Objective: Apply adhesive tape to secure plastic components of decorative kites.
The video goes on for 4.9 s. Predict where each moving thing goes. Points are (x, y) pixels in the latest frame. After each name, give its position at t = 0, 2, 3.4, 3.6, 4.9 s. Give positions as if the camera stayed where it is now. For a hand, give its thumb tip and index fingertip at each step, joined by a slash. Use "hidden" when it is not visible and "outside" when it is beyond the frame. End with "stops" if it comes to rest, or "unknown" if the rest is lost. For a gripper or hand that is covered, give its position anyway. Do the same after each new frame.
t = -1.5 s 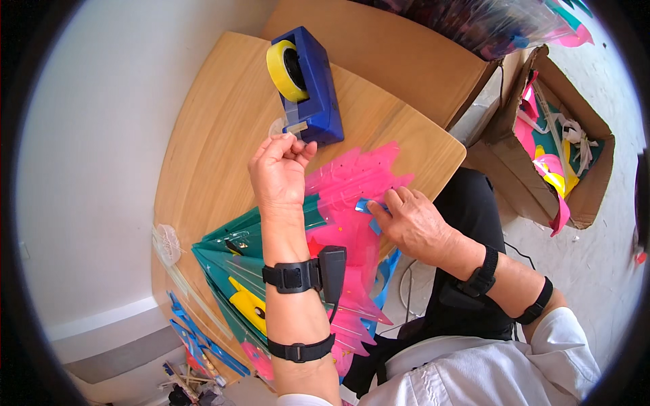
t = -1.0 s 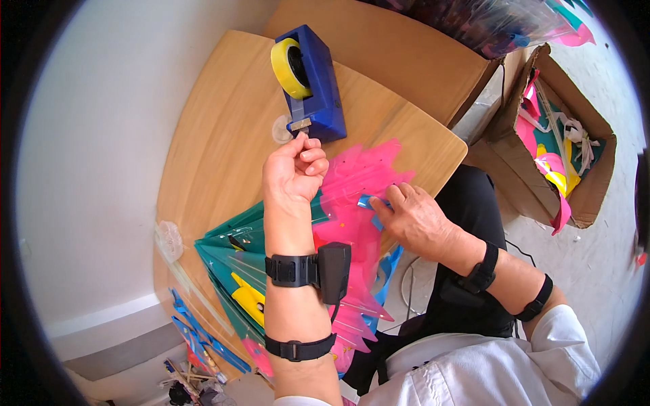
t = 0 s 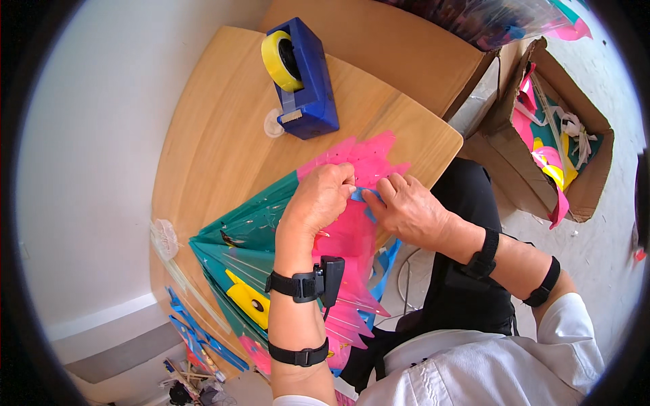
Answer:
stack of teal and pink plastic kite sheets: (315, 249) (297, 251) (295, 249) (292, 256) (290, 247)
bunch of blue plastic ribbons: (384, 259) (388, 261) (457, 241) (421, 272) (390, 250)
left hand: (351, 188)/(345, 185) (342, 326)/(340, 327) (292, 369)/(292, 370) (325, 307)/(320, 306) (362, 209)/(359, 208)
right hand: (382, 210)/(380, 195) (392, 214)/(389, 212) unknown

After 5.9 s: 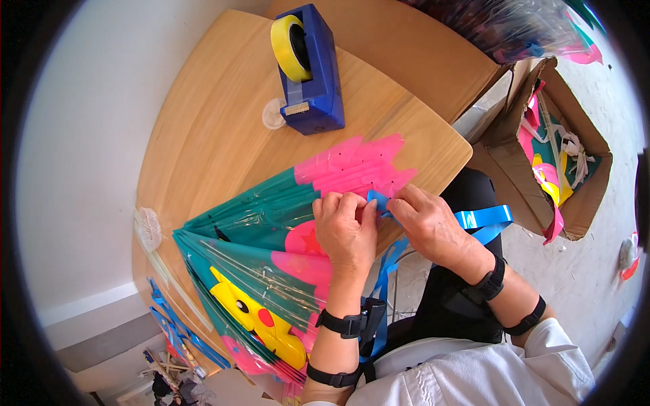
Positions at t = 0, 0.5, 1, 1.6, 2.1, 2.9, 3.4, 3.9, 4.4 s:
piece of clear tape: hidden hidden hidden hidden (292, 100) (324, 139) (370, 189) (370, 193) hidden
left hand: (369, 204)/(363, 207) (366, 227)/(373, 196) (369, 226)/(375, 195) (352, 216)/(359, 192) (283, 105)/(286, 103) (320, 137)/(323, 141) (358, 190)/(358, 189) (360, 189)/(353, 173) (343, 198)/(339, 185)
right hand: (401, 221)/(397, 209) (401, 220)/(397, 209) (400, 221)/(390, 197) (396, 219)/(386, 195) (395, 216)/(388, 195) (393, 215)/(390, 198) (391, 213)/(389, 198) (392, 214)/(388, 197) (408, 240)/(393, 226)

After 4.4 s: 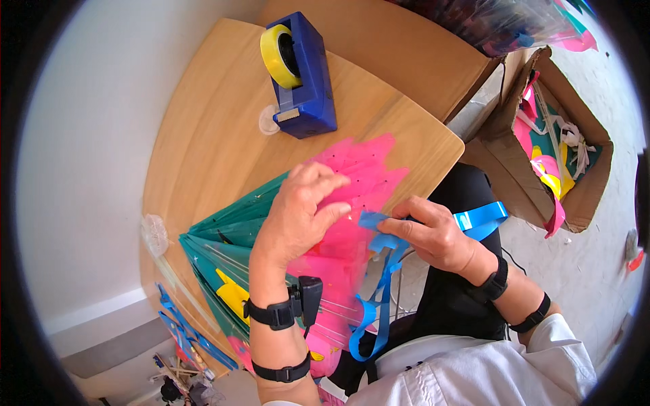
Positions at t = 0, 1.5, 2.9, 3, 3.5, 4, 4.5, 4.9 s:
piece of clear tape: hidden hidden hidden hidden (287, 103) (290, 124) (353, 183) (362, 189)
left hand: (338, 197)/(334, 184) (360, 216)/(359, 220) (358, 194)/(350, 201) (341, 184)/(335, 192) (280, 105)/(283, 106) (283, 130)/(282, 133) (348, 176)/(344, 179) (354, 186)/(350, 184)
right hand: (403, 237)/(386, 223) (387, 220)/(381, 216) (391, 213)/(375, 192) (390, 214)/(375, 193) (383, 213)/(384, 198) stops

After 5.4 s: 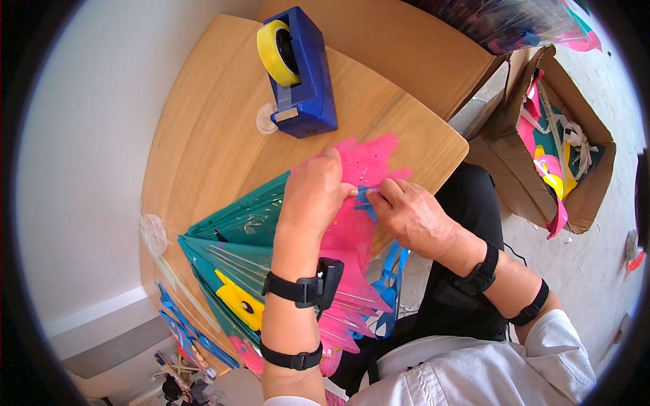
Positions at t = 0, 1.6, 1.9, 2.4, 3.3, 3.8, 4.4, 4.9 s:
piece of clear tape: hidden hidden hidden hidden hidden (281, 103) (294, 124) (364, 192)
left hand: (344, 182)/(334, 169) (363, 212)/(359, 218) (363, 198)/(357, 203) (367, 195)/(356, 202) (276, 135)/(274, 130) (275, 104)/(275, 105) (293, 128)/(294, 132) (355, 192)/(350, 189)
right hand: (381, 213)/(381, 198) (395, 218)/(388, 211) (399, 225)/(385, 202) (397, 220)/(380, 194) (393, 217)/(388, 196) stops

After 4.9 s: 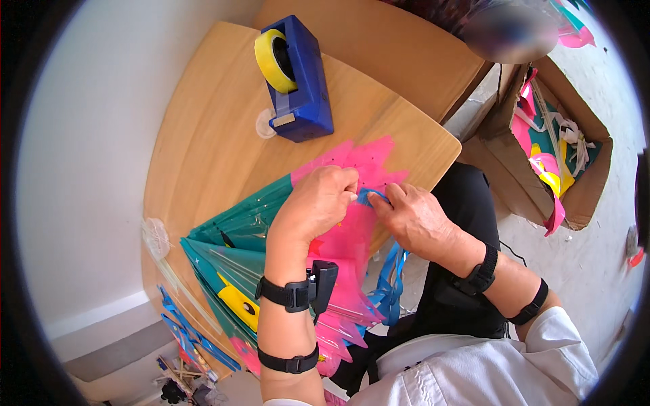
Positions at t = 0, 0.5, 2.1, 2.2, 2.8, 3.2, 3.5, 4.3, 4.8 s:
bunch of blue plastic ribbons: (392, 268) (390, 267) (387, 257) (386, 257) (385, 258) (383, 257) (382, 257) (383, 262) (382, 264)
left hand: (351, 193)/(346, 190) (355, 191)/(349, 182) (358, 215)/(355, 218) (357, 213)/(353, 217) (261, 152)/(259, 130) (334, 183)/(332, 184) (351, 208)/(347, 213) (355, 191)/(349, 195) (356, 190)/(346, 194)
right hand: (387, 216)/(380, 196) (386, 218)/(379, 196) (376, 222)/(388, 229) (377, 221)/(388, 229) (376, 206)/(386, 216) (378, 205)/(386, 213) (380, 212)/(379, 216) (389, 221)/(378, 200) (385, 221)/(376, 196)

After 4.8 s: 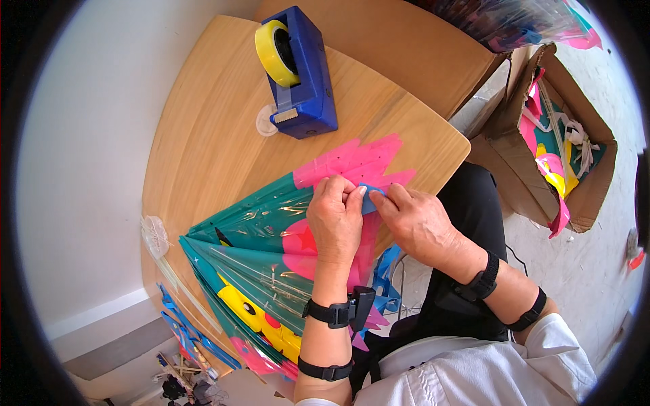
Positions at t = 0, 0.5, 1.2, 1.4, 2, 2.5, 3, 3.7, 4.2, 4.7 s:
piece of clear tape: hidden hidden (281, 102) (274, 112) (294, 130) (314, 150) (358, 186) (356, 185) (361, 187) hidden
left hand: (361, 189)/(351, 193) (332, 177)/(329, 180) (275, 103)/(277, 105) (270, 122)/(269, 124) (289, 132)/(293, 134) (318, 156)/(317, 161) (349, 185)/(343, 183) (348, 180)/(341, 180) (357, 185)/(346, 181) (320, 179)/(306, 169)

